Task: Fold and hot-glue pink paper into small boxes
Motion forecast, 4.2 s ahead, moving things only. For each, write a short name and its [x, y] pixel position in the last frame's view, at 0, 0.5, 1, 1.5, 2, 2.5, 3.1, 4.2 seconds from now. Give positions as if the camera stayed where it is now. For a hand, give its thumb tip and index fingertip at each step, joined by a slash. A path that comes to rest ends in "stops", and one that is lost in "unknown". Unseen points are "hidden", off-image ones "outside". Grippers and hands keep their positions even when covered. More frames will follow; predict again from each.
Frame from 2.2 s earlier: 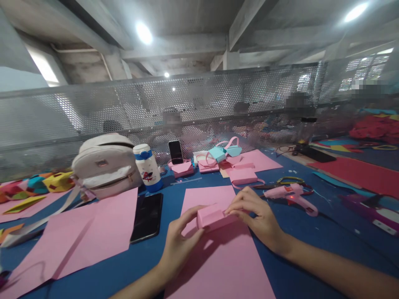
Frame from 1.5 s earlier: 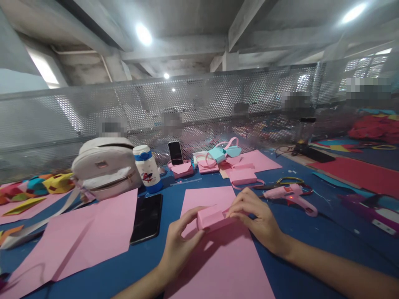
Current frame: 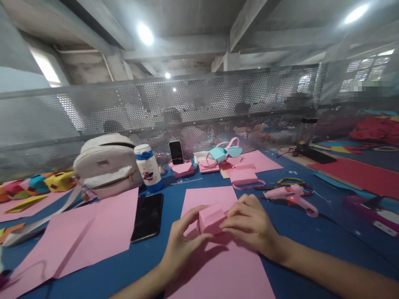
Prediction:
partly folded pink paper box: [213, 219] [212, 223] [211, 225] [210, 218] [211, 214] [208, 212] [201, 211] [204, 209]
left hand: [214, 232]/[209, 209] [210, 236]/[212, 208] [213, 239]/[211, 209] [206, 224]/[204, 202] [213, 227]/[199, 196] [205, 217]/[198, 197] [200, 214]/[194, 196] [210, 216]/[196, 194]
right hand: [225, 227]/[221, 227] [219, 240]/[215, 239] [217, 241]/[218, 242] [227, 212]/[227, 219] [228, 218]/[228, 222] [243, 210]/[243, 219] [243, 215]/[246, 220] [216, 214]/[220, 217]

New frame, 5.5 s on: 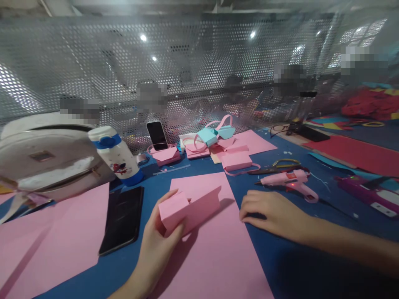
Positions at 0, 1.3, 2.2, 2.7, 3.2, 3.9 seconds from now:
partly folded pink paper box: [187, 211] [180, 203] [184, 205] stops
left hand: [185, 214]/[177, 191] [182, 210]/[172, 200] [183, 211]/[176, 203] [183, 211]/[177, 204] [184, 212]/[177, 200] [184, 213]/[176, 199]
right hand: [243, 217]/[244, 224] [230, 205]/[233, 209] [244, 174]/[244, 180] [247, 179]/[238, 182] [248, 177]/[248, 183] [237, 198]/[236, 202]

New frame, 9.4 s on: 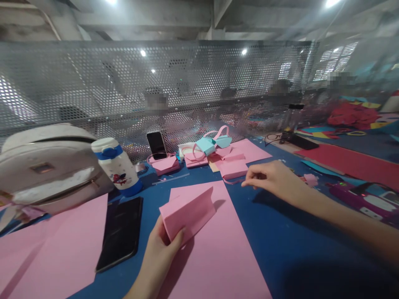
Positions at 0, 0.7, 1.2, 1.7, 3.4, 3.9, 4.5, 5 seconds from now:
right hand: [243, 181]/[250, 188] [233, 201]/[232, 200] [223, 210]/[220, 210] [221, 211]/[230, 211] [225, 196]/[226, 204] [225, 195]/[232, 205] [232, 187]/[241, 203] [245, 168]/[245, 174]

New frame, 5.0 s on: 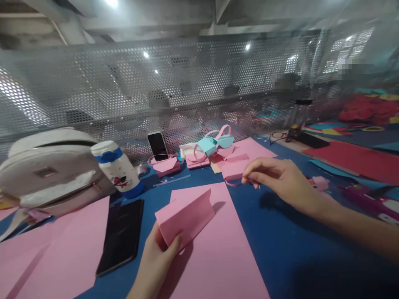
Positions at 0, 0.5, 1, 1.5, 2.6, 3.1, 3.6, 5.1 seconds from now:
partly folded pink paper box: [185, 220] [185, 220] [186, 223] [183, 225] [192, 236] stops
left hand: [185, 228]/[179, 220] [184, 229]/[177, 218] [183, 237]/[177, 210] [169, 247]/[178, 214] [186, 248]/[196, 223] [189, 250]/[198, 224] [187, 251]/[195, 222] [184, 248]/[191, 220]
right hand: [244, 173]/[245, 179] outside [219, 211]/[209, 203] [180, 236]/[188, 228] [197, 224]/[197, 223] [200, 223]/[198, 229] [200, 223]/[195, 226] [193, 216]/[193, 219]

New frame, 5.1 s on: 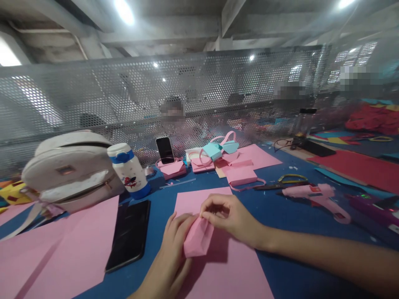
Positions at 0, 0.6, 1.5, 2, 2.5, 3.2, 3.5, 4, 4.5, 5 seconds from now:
partly folded pink paper box: [199, 235] [201, 237] [197, 242] [196, 243] [194, 244] [194, 244] [196, 238] [195, 239] [196, 241] [198, 237]
left hand: [191, 246]/[199, 219] [193, 247]/[200, 219] [196, 255]/[199, 242] [196, 256]/[198, 244] [197, 257]/[197, 245] [198, 259]/[198, 249] [197, 260]/[198, 249] [197, 254]/[196, 242] [200, 256]/[198, 242] [198, 255]/[200, 246]
right hand: [202, 215]/[201, 218] [201, 225]/[201, 227] [200, 228]/[203, 231] [199, 229]/[203, 231] [196, 228]/[204, 230] [197, 225]/[204, 227] [199, 220]/[206, 223] [201, 233]/[199, 236] [207, 229]/[204, 235] [203, 219]/[204, 222]

